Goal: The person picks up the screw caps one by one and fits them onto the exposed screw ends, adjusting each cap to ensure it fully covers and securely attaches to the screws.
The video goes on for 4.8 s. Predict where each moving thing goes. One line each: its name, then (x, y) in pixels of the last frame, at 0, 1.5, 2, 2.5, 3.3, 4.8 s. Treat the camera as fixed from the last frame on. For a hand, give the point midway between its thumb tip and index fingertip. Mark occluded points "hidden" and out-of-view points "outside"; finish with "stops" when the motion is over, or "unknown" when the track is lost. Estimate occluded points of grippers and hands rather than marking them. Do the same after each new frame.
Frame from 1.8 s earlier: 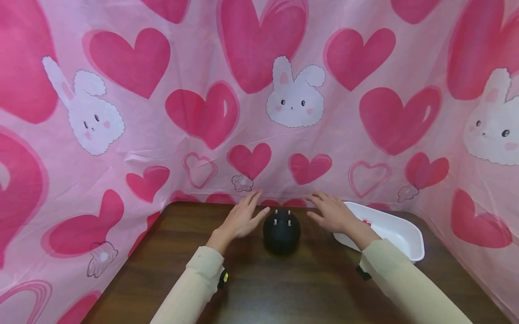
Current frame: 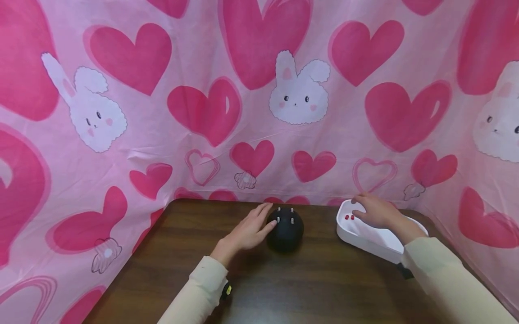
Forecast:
right hand: (354, 211) (358, 213) (353, 216) (352, 217) (353, 223) (359, 227)

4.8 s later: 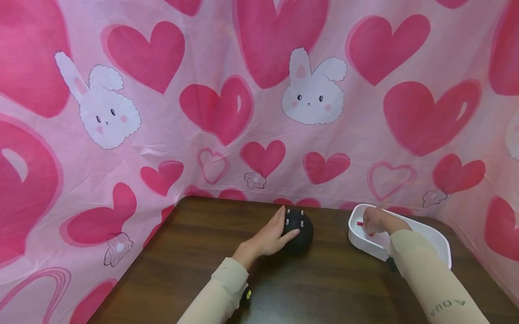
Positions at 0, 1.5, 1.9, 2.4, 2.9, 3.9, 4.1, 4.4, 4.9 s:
small red screw cap: (364, 226) hidden hidden hidden (357, 213) (349, 211) (348, 211) (346, 211) (338, 209)
right hand: (373, 233) (365, 222) (362, 219) (362, 217) (358, 213) (349, 214) (348, 214) (346, 215) (338, 213)

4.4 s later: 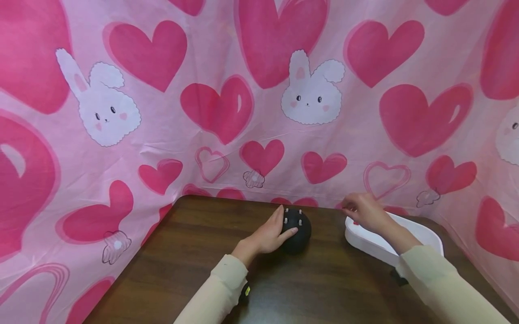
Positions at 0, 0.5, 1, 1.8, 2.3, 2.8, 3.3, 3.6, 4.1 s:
small red screw cap: (343, 209) (336, 207) (327, 207) (319, 205) (312, 202) (309, 201) (304, 203) (301, 203) (297, 204)
right hand: (343, 213) (335, 211) (327, 209) (318, 207) (312, 204) (307, 204) (301, 204) (299, 205) (295, 206)

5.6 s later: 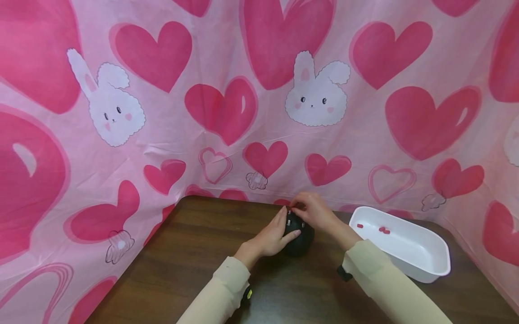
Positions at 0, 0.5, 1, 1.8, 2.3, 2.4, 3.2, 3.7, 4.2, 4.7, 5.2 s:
right hand: (290, 210) (288, 211) (288, 213) (288, 213) (290, 210) (291, 210) (301, 210) (309, 211) (319, 210) (326, 212) (336, 213)

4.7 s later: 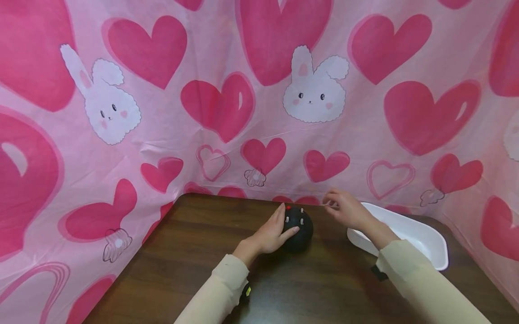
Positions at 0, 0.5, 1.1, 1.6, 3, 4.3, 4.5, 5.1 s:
right hand: (325, 209) (335, 211) (344, 211) (354, 213) (359, 222) (360, 232) (361, 234) (365, 237)

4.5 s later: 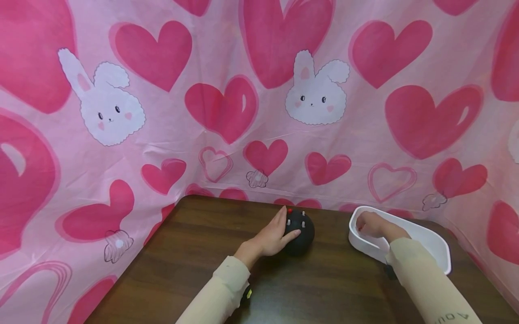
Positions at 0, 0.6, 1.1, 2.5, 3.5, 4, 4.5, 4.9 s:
small red screw cap: hidden hidden hidden (363, 228) (363, 226) (362, 222) (362, 219) (363, 216)

